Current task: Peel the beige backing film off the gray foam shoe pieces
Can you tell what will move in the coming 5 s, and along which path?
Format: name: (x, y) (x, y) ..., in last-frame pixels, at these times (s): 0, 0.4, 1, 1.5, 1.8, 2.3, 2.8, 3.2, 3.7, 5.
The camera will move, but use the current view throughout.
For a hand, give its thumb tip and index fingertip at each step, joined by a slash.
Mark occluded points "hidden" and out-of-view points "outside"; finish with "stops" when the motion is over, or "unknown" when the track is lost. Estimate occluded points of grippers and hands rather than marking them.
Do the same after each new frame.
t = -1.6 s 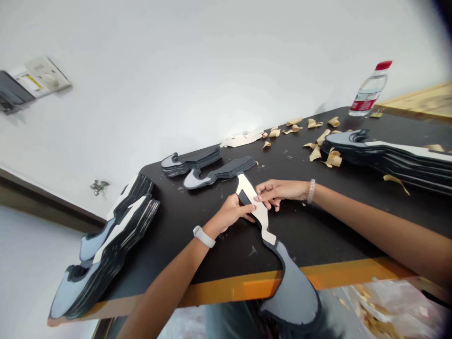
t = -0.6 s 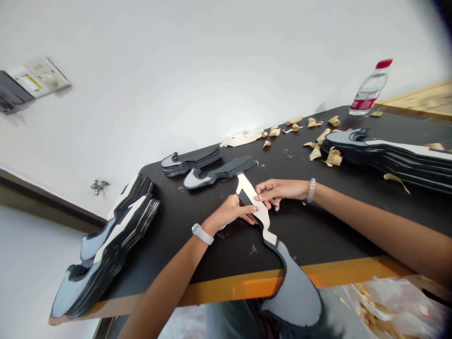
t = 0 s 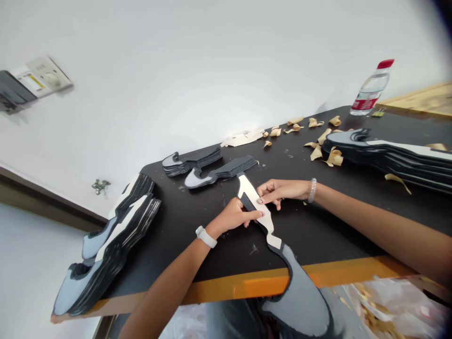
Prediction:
gray foam shoe piece with cream overlay: (274, 242) (274, 242) (275, 243) (271, 242) (273, 304) (239, 190) (243, 193) (246, 195) stops
left hand: (265, 214)/(260, 217) (272, 221)/(262, 219) (273, 222)/(255, 230) (271, 218)/(264, 227) (287, 286)/(288, 282) (232, 182)/(230, 187) (236, 186)/(236, 189) (240, 186)/(236, 190) (241, 187)/(237, 189) (244, 190)/(240, 191)
right hand: (259, 203)/(268, 202) (260, 203)/(267, 202) (261, 202)/(267, 203) (259, 199)/(266, 200) (255, 183)/(261, 199) (255, 175)/(253, 189) (250, 199)/(245, 192) (251, 193)/(254, 193) (250, 197)/(254, 195) (250, 201)/(256, 198)

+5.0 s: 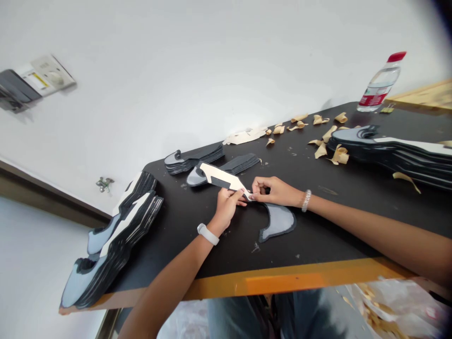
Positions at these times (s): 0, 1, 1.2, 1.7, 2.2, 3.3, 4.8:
gray foam shoe piece with cream overlay: (249, 196) (251, 197) (251, 197) (252, 197) (259, 201) stops
left hand: (246, 188)/(242, 189) (246, 189)/(240, 188) (246, 189)/(241, 188) (246, 189)/(240, 188) (253, 193)/(253, 195) (252, 194)/(253, 201) (253, 195)/(253, 199)
right hand: (252, 200)/(258, 196) (256, 196)/(255, 195) stops

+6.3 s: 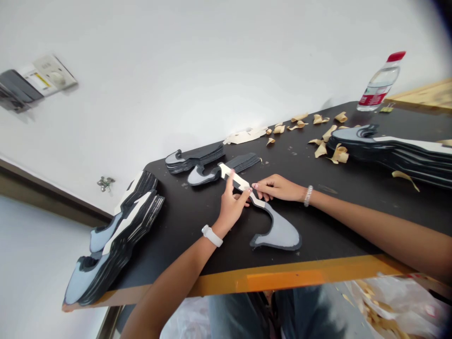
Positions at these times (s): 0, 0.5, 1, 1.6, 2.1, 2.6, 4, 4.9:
gray foam shoe piece with cream overlay: (258, 202) (262, 204) (262, 205) (262, 206) (262, 208) (261, 208) (263, 208) (316, 156)
left hand: (251, 190)/(236, 173) (252, 191)/(252, 189) (251, 191)/(253, 190) (251, 191)/(252, 191) (252, 191)/(252, 191) (251, 191)/(252, 191) (249, 191)/(254, 191) (240, 189)/(244, 189)
right hand: (255, 188)/(261, 199) (255, 192)/(264, 202) (254, 191)/(263, 202) (255, 192)/(264, 204) (255, 193)/(264, 204) (254, 194)/(263, 204) (250, 193)/(264, 202) (319, 147)/(324, 154)

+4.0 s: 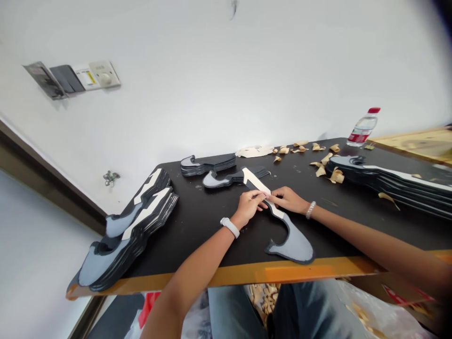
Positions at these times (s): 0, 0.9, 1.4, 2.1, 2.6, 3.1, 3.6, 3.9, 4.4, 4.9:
gray foam shoe piece with cream overlay: (276, 212) (323, 171) (451, 152) (390, 163) hidden hidden hidden hidden hidden hidden
stack of gray and cream foam shoe pieces: (392, 187) (392, 187) (392, 187) (392, 187) (384, 172) (371, 159) (295, 194) (291, 191) (292, 194) (292, 198)
left hand: (265, 195)/(269, 196) (257, 192)/(260, 193) (258, 193)/(261, 195) (261, 194)/(264, 197) (263, 195)/(266, 197) (264, 189)/(261, 187) (268, 189)/(240, 171) (263, 191)/(256, 183) (270, 200)/(275, 187) (270, 197)/(264, 194)
right hand: (265, 197)/(276, 208) (326, 164)/(329, 170) (449, 148)/(449, 155) (401, 154)/(391, 166) (376, 174)/(381, 169) (355, 164)/(355, 151) (298, 196)/(282, 188) (301, 193)/(285, 184) (294, 200)/(285, 193) (297, 208)/(277, 192)

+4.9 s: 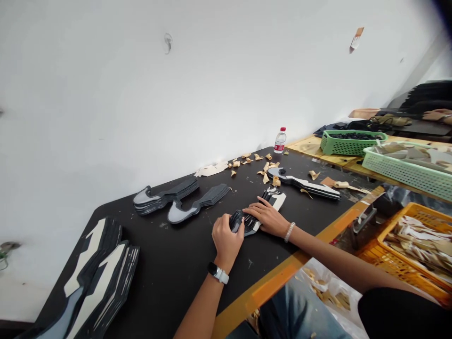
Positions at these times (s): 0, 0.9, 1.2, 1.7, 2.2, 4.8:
stack of gray and cream foam shoe pieces: (256, 217) (267, 218) (261, 217) (259, 220) (258, 220) (176, 338)
left hand: (239, 221)/(234, 219) (231, 224)/(232, 219) (230, 217)/(219, 206) (229, 221)/(228, 212) (229, 220)/(227, 224) outside
right hand: (260, 220)/(243, 210) (267, 214)/(262, 198) (267, 207)/(267, 204) (265, 205)/(265, 206) (262, 208)/(265, 207) (167, 296)/(189, 284)

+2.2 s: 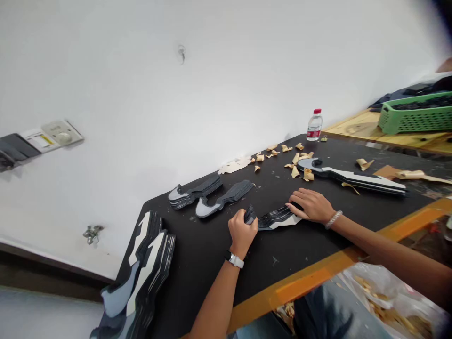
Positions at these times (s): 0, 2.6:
stack of gray and cream foam shoe pieces: (278, 218) (208, 302)
left hand: (251, 217)/(249, 220) (174, 314)/(178, 330)
right hand: (288, 205)/(292, 204) (195, 277)/(214, 271)

